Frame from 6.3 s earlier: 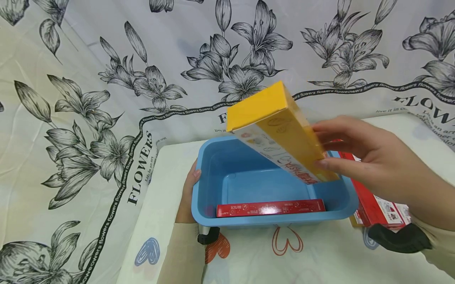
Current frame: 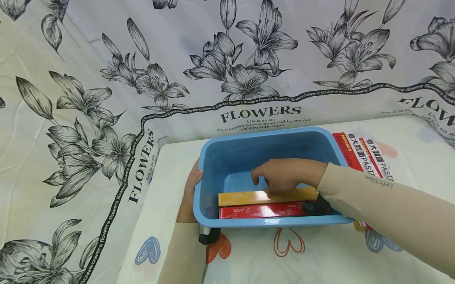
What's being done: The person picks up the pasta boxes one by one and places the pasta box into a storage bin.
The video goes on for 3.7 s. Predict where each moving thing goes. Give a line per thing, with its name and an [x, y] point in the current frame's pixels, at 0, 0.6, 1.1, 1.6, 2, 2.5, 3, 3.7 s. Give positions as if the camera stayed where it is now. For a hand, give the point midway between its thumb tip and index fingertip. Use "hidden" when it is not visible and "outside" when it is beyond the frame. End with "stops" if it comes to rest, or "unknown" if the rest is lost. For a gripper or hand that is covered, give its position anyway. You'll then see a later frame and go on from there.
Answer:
right hand: [257, 194] [252, 188] [247, 176] [244, 162] [245, 151] [252, 126] [263, 111] [290, 109]

